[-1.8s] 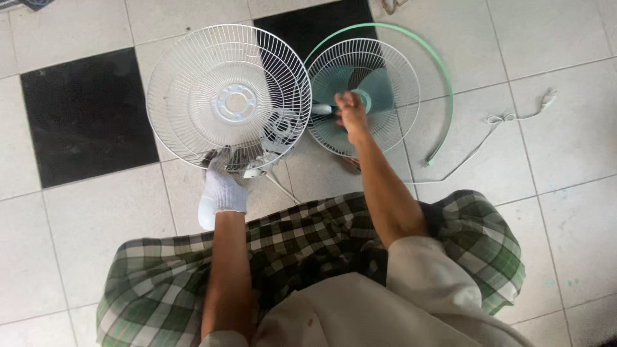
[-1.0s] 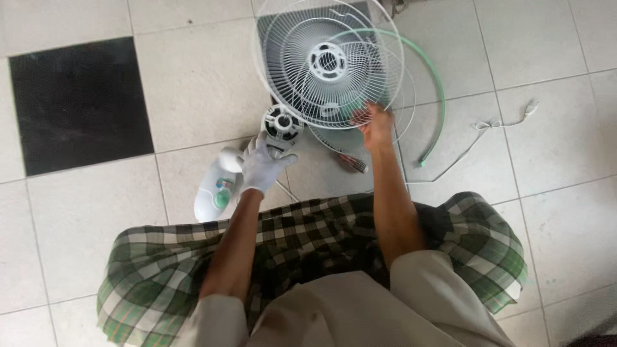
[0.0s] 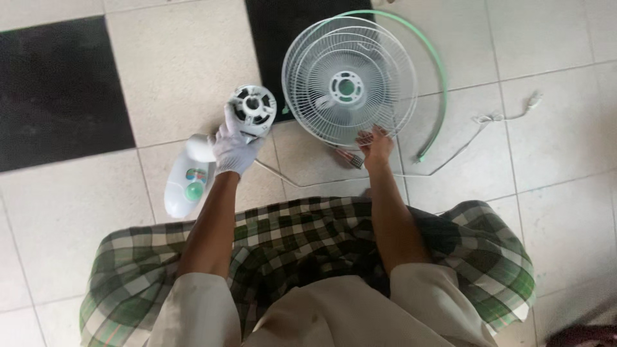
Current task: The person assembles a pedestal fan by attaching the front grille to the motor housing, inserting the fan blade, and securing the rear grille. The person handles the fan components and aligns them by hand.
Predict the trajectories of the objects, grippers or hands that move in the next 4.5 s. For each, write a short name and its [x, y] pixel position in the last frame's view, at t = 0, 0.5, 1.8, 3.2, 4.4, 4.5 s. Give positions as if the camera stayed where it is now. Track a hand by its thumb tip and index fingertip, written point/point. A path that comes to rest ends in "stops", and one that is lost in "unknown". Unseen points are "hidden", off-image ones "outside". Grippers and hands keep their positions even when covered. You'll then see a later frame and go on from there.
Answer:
white wire rear fan grille: [345, 87] [353, 85] [331, 91] [373, 72] stops
white fan body with motor and base: [227, 143] [230, 143] [229, 147] [230, 152] [294, 91] [299, 89]
left hand: [267, 137]/[222, 106] [266, 144]/[235, 135] [258, 147]/[235, 138] [256, 134]/[248, 123] [311, 87]/[289, 67] [318, 86]/[285, 59]
right hand: [375, 128]/[374, 125] [376, 126]/[384, 129] [361, 141]/[366, 134] [279, 125]/[288, 121] [317, 30]/[319, 21] [323, 29]/[319, 22]

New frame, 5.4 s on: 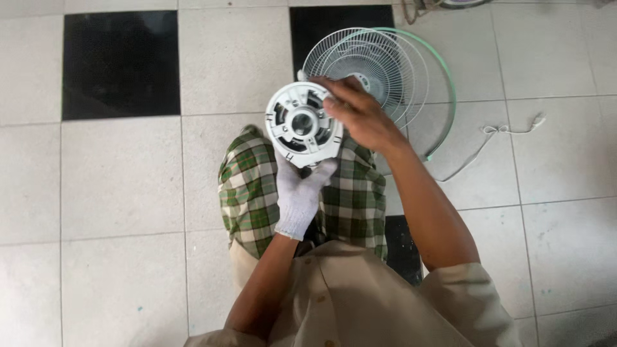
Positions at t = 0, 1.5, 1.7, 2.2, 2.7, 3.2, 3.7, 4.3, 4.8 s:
white wire rear fan grille: [355, 83] [355, 83] [355, 83] [334, 108] [339, 110] [345, 121] [342, 120] [282, 103] [261, 108]
white fan body with motor and base: [305, 145] [227, 154] [226, 153] [222, 154] [219, 154] [227, 154] [222, 156] [226, 162] [235, 157]
left hand: [330, 163]/[301, 136] [246, 141]/[227, 112] [247, 145]/[218, 112] [246, 149]/[211, 120] [255, 145]/[207, 116] [265, 144]/[232, 147] [260, 150]/[236, 150] [264, 152]/[245, 149] [271, 148]/[253, 138]
right hand: [326, 103]/[316, 86] [279, 128]/[276, 128] [287, 166]/[295, 147] [322, 157]/[317, 150] [326, 175]/[334, 159] [377, 165]/[390, 171] [363, 170]/[362, 171] [337, 148]/[335, 148] [316, 147]/[312, 149]

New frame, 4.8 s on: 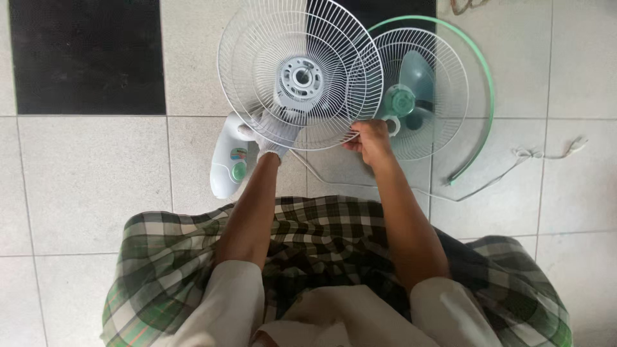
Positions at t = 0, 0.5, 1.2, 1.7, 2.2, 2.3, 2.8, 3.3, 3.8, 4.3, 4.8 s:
white wire rear fan grille: [302, 75] [305, 75] [305, 76] [301, 76] [303, 74] [304, 74] [324, 49] [317, 78] [309, 78] [309, 73] [312, 80]
left hand: [307, 120]/[288, 107] [304, 134]/[290, 108] [298, 137]/[277, 101] [296, 138]/[281, 103] [296, 138]/[281, 107] [299, 136]/[282, 102] [302, 134]/[278, 99] [288, 138]/[281, 104] [296, 138]/[283, 118] [296, 138]/[282, 109] [292, 140]/[284, 112]
right hand: [355, 124]/[350, 126] [347, 131]/[343, 133] [355, 117]/[347, 120] [347, 118]/[340, 122] [358, 110]/[351, 112] [363, 106]/[352, 107] [363, 120]/[360, 114] [312, 139]/[316, 135] [365, 134]/[356, 132] [352, 120]/[350, 116] [334, 138]/[327, 138]

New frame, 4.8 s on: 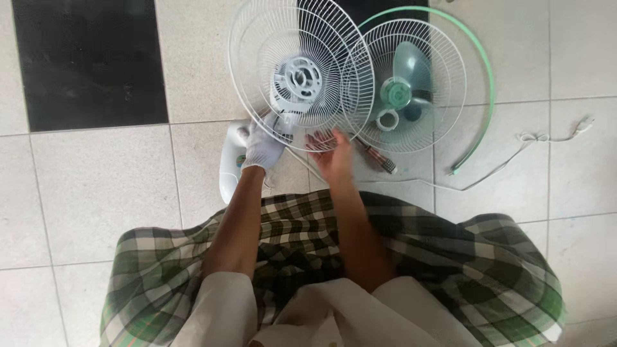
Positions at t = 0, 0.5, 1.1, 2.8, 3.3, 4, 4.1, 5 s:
left hand: [289, 137]/[278, 111] [291, 140]/[277, 112] [292, 144]/[283, 114] [291, 151]/[286, 123] [293, 142]/[280, 125] [289, 149]/[272, 122] [278, 146]/[269, 124] [273, 121]/[267, 116]
right hand: [330, 131]/[323, 131] [301, 133]/[297, 130] [311, 139]/[309, 136] outside/[341, 6] [335, 15]/[343, 10] [362, 111]/[360, 106] [364, 110]/[362, 105] [366, 106]/[363, 103]

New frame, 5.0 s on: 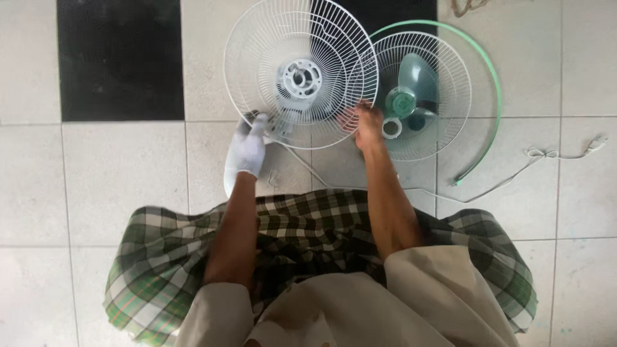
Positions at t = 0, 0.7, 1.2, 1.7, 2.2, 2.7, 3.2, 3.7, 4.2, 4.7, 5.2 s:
white wire rear fan grille: [302, 77] [293, 81] [296, 79] [300, 69] [310, 69] [315, 80] [314, 84] [298, 75] [308, 77] [305, 85] [305, 84]
left hand: [262, 118]/[258, 112] [251, 125]/[250, 114] [248, 123]/[234, 127] [250, 121]/[241, 118] [263, 150]/[235, 125] [259, 139]/[236, 124] [273, 119]/[265, 117] [262, 121]/[263, 115] [268, 126]/[261, 109] [275, 128]/[268, 117] [275, 126]/[271, 119]
right hand: [357, 105]/[355, 101] [350, 105]/[352, 101] [355, 99]/[376, 93] [315, 88]/[319, 68] [302, 82]/[315, 59] [305, 92]/[320, 72] [306, 96]/[318, 76] [309, 116]/[315, 94] [305, 108]/[310, 90] [304, 90]/[313, 84] [306, 86]/[308, 77]

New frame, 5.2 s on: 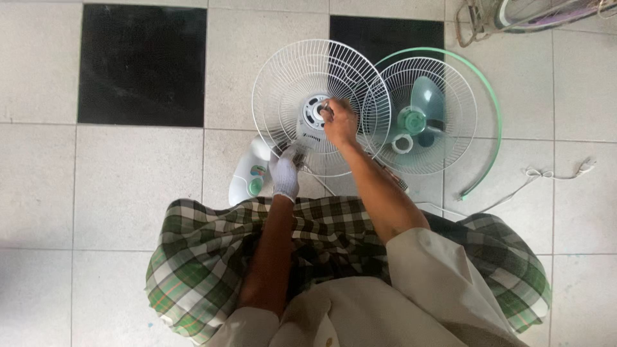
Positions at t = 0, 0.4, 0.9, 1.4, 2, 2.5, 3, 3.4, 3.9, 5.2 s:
white wire rear fan grille: [321, 110] [319, 109] [320, 111] [312, 111] [317, 115] [314, 114] [316, 114] [313, 118] [311, 118] [307, 114]
left hand: [292, 148]/[287, 141] [291, 146]/[284, 137] [292, 149]/[284, 140] [279, 146]/[248, 130] [319, 154]/[315, 131] [316, 153]/[312, 129] [314, 160]/[318, 130] [312, 161]/[313, 124] [313, 163]/[313, 130] [314, 158]/[310, 126]
right hand: [322, 111]/[324, 104] [320, 118]/[319, 106] [320, 106]/[322, 106] [321, 118]/[318, 101] [331, 124]/[324, 109] [333, 137]/[324, 111] [326, 136]/[325, 109] [363, 142]/[373, 138] [358, 146]/[361, 145] [387, 138]/[399, 128]

